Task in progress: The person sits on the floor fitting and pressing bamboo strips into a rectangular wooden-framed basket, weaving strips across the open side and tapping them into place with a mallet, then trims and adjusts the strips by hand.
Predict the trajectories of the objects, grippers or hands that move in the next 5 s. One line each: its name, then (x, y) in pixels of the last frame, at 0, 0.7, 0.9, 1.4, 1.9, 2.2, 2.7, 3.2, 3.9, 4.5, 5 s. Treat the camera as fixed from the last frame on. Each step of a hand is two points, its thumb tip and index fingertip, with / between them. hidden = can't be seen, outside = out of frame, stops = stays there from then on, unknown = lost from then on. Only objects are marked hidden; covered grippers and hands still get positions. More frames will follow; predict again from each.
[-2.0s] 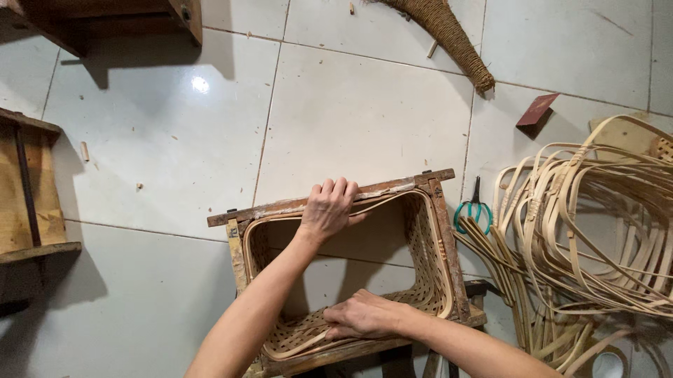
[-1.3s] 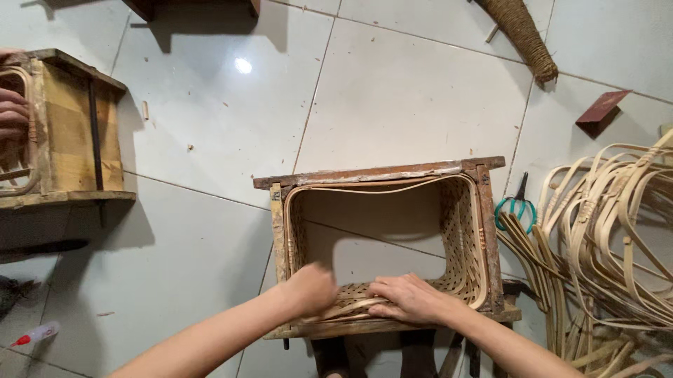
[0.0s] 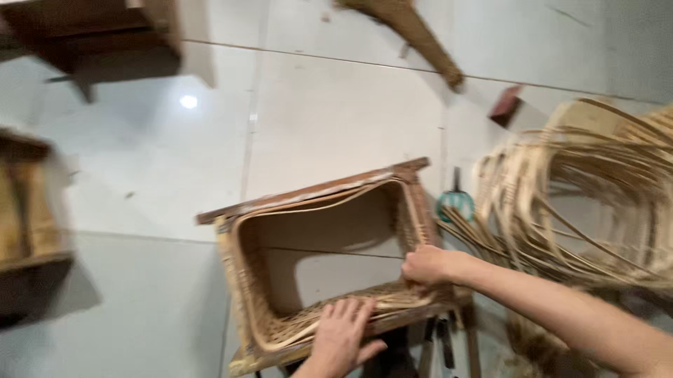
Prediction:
woven basket in rectangular wooden frame: (328, 268) (339, 259) (339, 258) (341, 256) (342, 255) (317, 257) (272, 226) (279, 229) (307, 272) stops
long bamboo strip: hidden hidden hidden hidden hidden hidden (505, 291) (495, 282) (615, 336) (507, 261) (490, 273)
left hand: (374, 339)/(368, 299) (365, 327)/(361, 306) (367, 328)/(360, 306) (366, 318)/(359, 303) (365, 320)/(361, 303) (337, 316)/(343, 292) (283, 311)/(301, 277) (351, 309)/(347, 285) (387, 322)/(379, 305) (400, 309)/(395, 294) (412, 314)/(400, 286)
right hand: (405, 285)/(407, 282) (239, 278)/(258, 273) (237, 279)/(254, 271) (245, 275)/(255, 276) (240, 278)/(262, 268) (326, 267)/(329, 263) (510, 303)/(517, 295) (506, 310)/(509, 296) outside (416, 297)/(412, 289) (388, 274)/(388, 262)

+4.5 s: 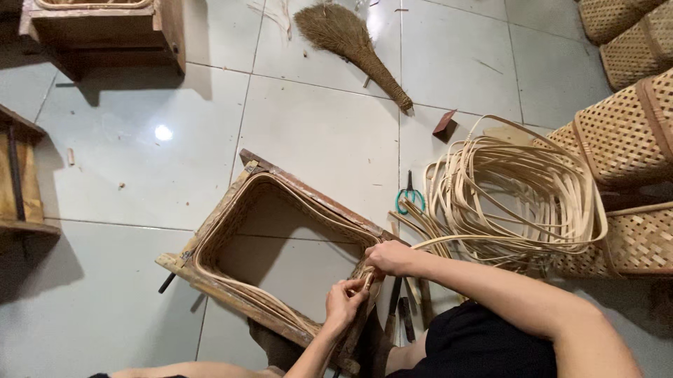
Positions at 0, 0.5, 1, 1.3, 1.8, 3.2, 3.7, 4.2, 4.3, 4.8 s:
long bamboo strip: (447, 240) (433, 245) (310, 217) (317, 217) (302, 215) (306, 231) stops
long bamboo strip: hidden hidden hidden hidden hidden hidden hidden (472, 287) (473, 292) (510, 281)
left hand: (365, 293)/(361, 282) (375, 291)/(365, 269) (360, 256)/(360, 246) (362, 260)/(363, 254) (347, 255)/(354, 244) (341, 266)/(342, 278) unknown
right hand: (379, 276)/(375, 271) (354, 254)/(355, 246) (252, 188)/(272, 186) (267, 189)/(283, 185) (268, 191)/(263, 178) (379, 178)/(379, 171) (390, 231)/(390, 227) (443, 276)/(451, 267) (455, 296)/(463, 286) (538, 302)/(544, 308)

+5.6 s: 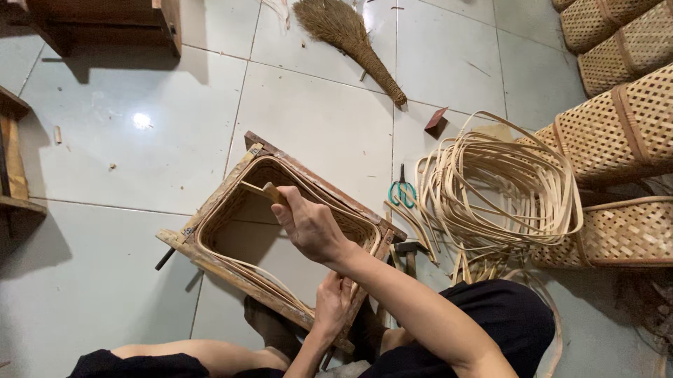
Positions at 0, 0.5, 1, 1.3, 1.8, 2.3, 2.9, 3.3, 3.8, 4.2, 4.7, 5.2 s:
woven basket in rectangular wooden frame: (284, 239) (286, 241) (296, 240) (298, 240) (300, 238) (299, 235) (287, 196) (300, 199) (272, 213) (288, 228) (292, 226) (306, 213)
hammer with wooden handle: (410, 260) (410, 260) (410, 260) (410, 260) (410, 260) (410, 260) (410, 260) (411, 275) (412, 293) (425, 294) (395, 293) (335, 232)
long bamboo strip: (305, 226) (289, 224) (279, 234) (279, 235) (279, 235) (290, 226) (306, 201) stops
left hand: (350, 272)/(352, 267) (344, 273)/(344, 269) (332, 260)/(334, 253) (320, 258)/(328, 250) (327, 255)/(333, 252) (298, 236)/(298, 233) outside (263, 270)/(259, 233) (267, 279)/(279, 240) (300, 298)/(300, 259) (311, 291)/(302, 258) (321, 281)/(313, 248)
right hand: (275, 206)/(277, 193) (264, 210)/(273, 203) (248, 224)/(243, 206) (247, 229)/(242, 210) (246, 227)/(240, 211) (326, 295)/(330, 284) (341, 275)/(332, 256) (451, 247)/(449, 221) (401, 279)/(416, 269) (414, 288)/(423, 281) (392, 307)/(399, 286) (337, 244)/(332, 222)

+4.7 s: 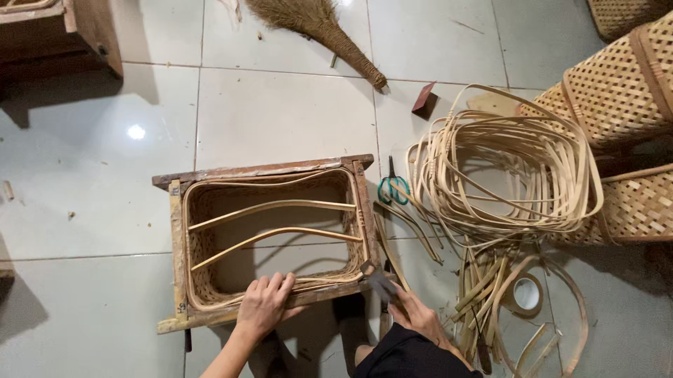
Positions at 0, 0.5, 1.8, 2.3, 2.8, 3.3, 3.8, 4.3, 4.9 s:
woven basket in rectangular wooden frame: (273, 242) (286, 224) (294, 222) (291, 220) (290, 224) (290, 220) (284, 235) (271, 249) (275, 254)
hammer with wooden handle: (394, 296) (311, 247) (215, 241) (216, 232) (212, 180) (209, 260) (411, 243) (426, 296) (421, 300)
left hand: (302, 308)/(288, 274) (313, 294)/(299, 262) (314, 291)/(303, 265) (311, 288)/(302, 267) (310, 286)/(300, 265) (310, 288)/(300, 264) (307, 309)/(299, 271) (301, 320)/(296, 281) (311, 323)/(304, 288)
right hand: (394, 311)/(398, 289) (320, 259)/(312, 236) (236, 249)/(215, 230) (237, 239)/(217, 218) (233, 192)/(218, 168) (240, 253)/(211, 241) (410, 258)/(420, 242) (413, 281)/(422, 268) (378, 204)/(378, 198)

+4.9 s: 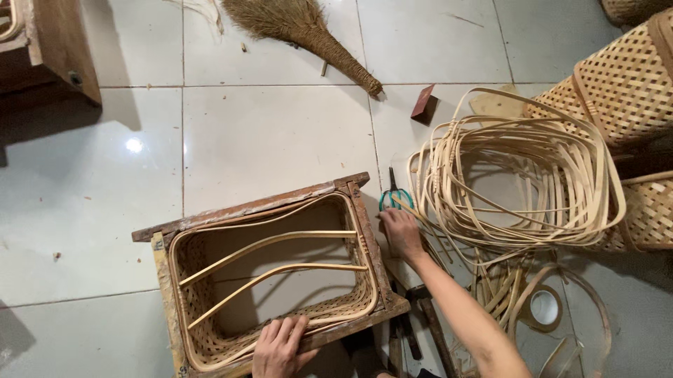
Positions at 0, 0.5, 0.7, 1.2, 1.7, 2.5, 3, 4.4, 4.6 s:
short bamboo strip: (412, 235) (378, 240) (344, 258) (346, 262) (344, 264) (334, 266) (324, 262) stops
short bamboo strip: hidden (418, 238) (418, 238) (418, 238) (418, 238) (418, 238) (420, 240) (316, 265) (314, 265)
left hand: (314, 352)/(304, 316) (317, 350)/(307, 319) (318, 350)/(307, 321) (320, 283)/(303, 256) (294, 211)/(287, 205) (292, 206)/(286, 205) (288, 299)/(279, 281) (300, 303)/(282, 281) (270, 216)/(264, 202)
right hand: (379, 218)/(379, 211) (378, 179)/(365, 183) (336, 193)/(330, 199) (333, 201)/(334, 210) (324, 211)/(329, 210) (315, 219)/(315, 214) (380, 196)/(378, 198) (301, 205)/(303, 208) (297, 207)/(302, 204)

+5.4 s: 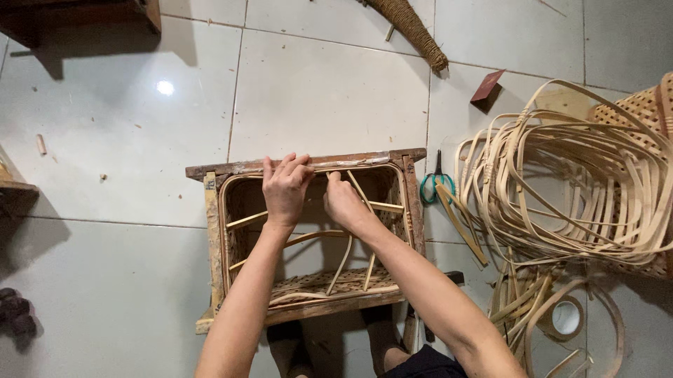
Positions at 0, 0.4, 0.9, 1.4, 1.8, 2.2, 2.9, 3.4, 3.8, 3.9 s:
woven basket in rectangular wooden frame: (313, 238) (315, 239) (319, 238) (320, 233) (319, 234) (317, 237) (300, 245) (311, 252) (324, 243) (324, 243)
short bamboo strip: (461, 227) (461, 227) (461, 227) (461, 227) (461, 227) (461, 227) (461, 227) (460, 230) (460, 262) (413, 244)
left hand: (312, 174)/(310, 171) (279, 177)/(274, 170) (283, 206)/(283, 194) (297, 318)/(288, 283) (296, 319)/(287, 287) (294, 323)/(286, 291) (286, 330)/(282, 301) (309, 339)/(303, 311) (318, 329)/(311, 303) (318, 328)/(312, 304)
right hand: (329, 192)/(336, 184) (304, 181)/(310, 152) (303, 201)/(300, 175) (314, 312)/(300, 284) (314, 315)/(299, 291) (314, 319)/(297, 295) (399, 265)/(398, 250) (472, 263)/(481, 260) (463, 235)/(463, 230) (415, 212)/(410, 206)

